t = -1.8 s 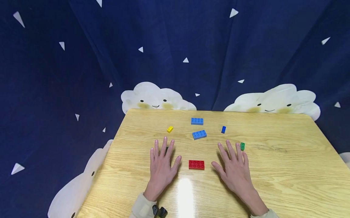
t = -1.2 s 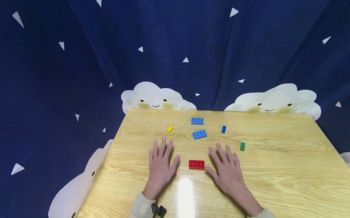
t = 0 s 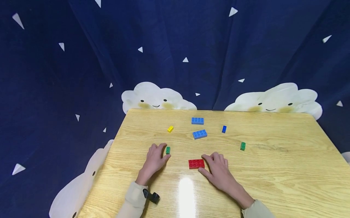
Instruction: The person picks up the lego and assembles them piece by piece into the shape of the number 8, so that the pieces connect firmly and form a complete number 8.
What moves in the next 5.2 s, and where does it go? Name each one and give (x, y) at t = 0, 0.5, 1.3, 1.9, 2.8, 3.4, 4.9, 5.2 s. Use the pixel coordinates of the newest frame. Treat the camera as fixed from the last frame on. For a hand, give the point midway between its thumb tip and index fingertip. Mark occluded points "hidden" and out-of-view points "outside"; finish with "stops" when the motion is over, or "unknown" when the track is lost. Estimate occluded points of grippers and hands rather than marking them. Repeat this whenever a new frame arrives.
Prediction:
red lego brick: (196, 163) (197, 158) (196, 154) (196, 155) stops
small green lego brick: (168, 150) (169, 149) (182, 151) (182, 151) (188, 153) stops
left hand: (170, 150) (173, 150) (185, 152) (187, 153) (193, 154) stops
right hand: (201, 162) (203, 159) (199, 155) stops

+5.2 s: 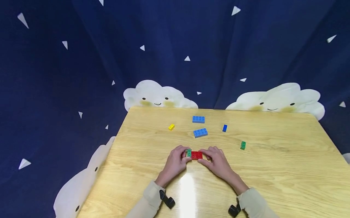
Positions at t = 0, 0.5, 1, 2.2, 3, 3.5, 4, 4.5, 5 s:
small green lego brick: (243, 145) (243, 145) (243, 145) (243, 145) (243, 145) (243, 144) (243, 145) (235, 145) (231, 144)
right hand: (200, 156) (200, 156) (200, 156) (224, 144) (239, 142) (243, 145) (242, 147) (236, 146) (231, 145)

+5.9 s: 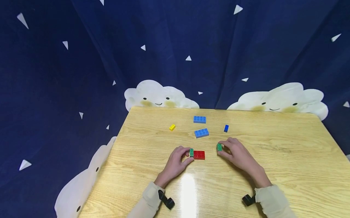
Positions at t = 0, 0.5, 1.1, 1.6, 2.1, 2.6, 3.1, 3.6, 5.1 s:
small green lego brick: (219, 147) (214, 150) (207, 153) (206, 154) (206, 153) (205, 153) (205, 154) (205, 155) (208, 152)
left hand: (194, 154) (194, 154) (196, 155) (196, 155) (196, 154) (196, 154) (196, 154) (196, 154) (196, 134)
right hand: (219, 148) (214, 151) (207, 155) (205, 155) (205, 155) (204, 155) (204, 156) (205, 155) (208, 153)

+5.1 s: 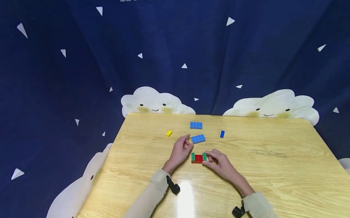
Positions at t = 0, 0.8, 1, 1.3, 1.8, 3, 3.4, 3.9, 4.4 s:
light blue lego brick: (198, 139) (198, 139) (198, 139) (198, 140) (197, 141) (196, 148) (198, 150) (199, 152) (199, 154)
left hand: (193, 139) (197, 141) (197, 141) (197, 142) (196, 142) (195, 149) (197, 152) (197, 153) (197, 155)

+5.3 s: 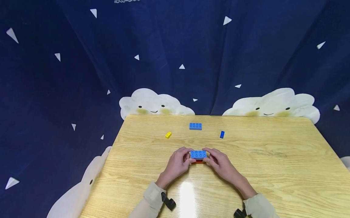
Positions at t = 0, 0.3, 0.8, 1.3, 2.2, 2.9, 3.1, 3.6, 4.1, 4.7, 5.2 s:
left hand: (196, 156) (196, 155) (197, 155) (197, 156) (196, 156) (190, 149) (183, 145) (169, 137) (169, 135) (172, 140) (174, 138)

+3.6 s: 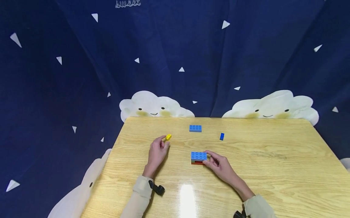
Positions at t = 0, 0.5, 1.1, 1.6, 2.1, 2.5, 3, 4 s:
small yellow lego brick: (168, 137) (168, 137) (169, 139) (172, 140) (172, 142) (174, 145) (176, 146) (184, 149)
left hand: (169, 139) (169, 137) (172, 142) (174, 139) (176, 142) (177, 145) (179, 147) (187, 149)

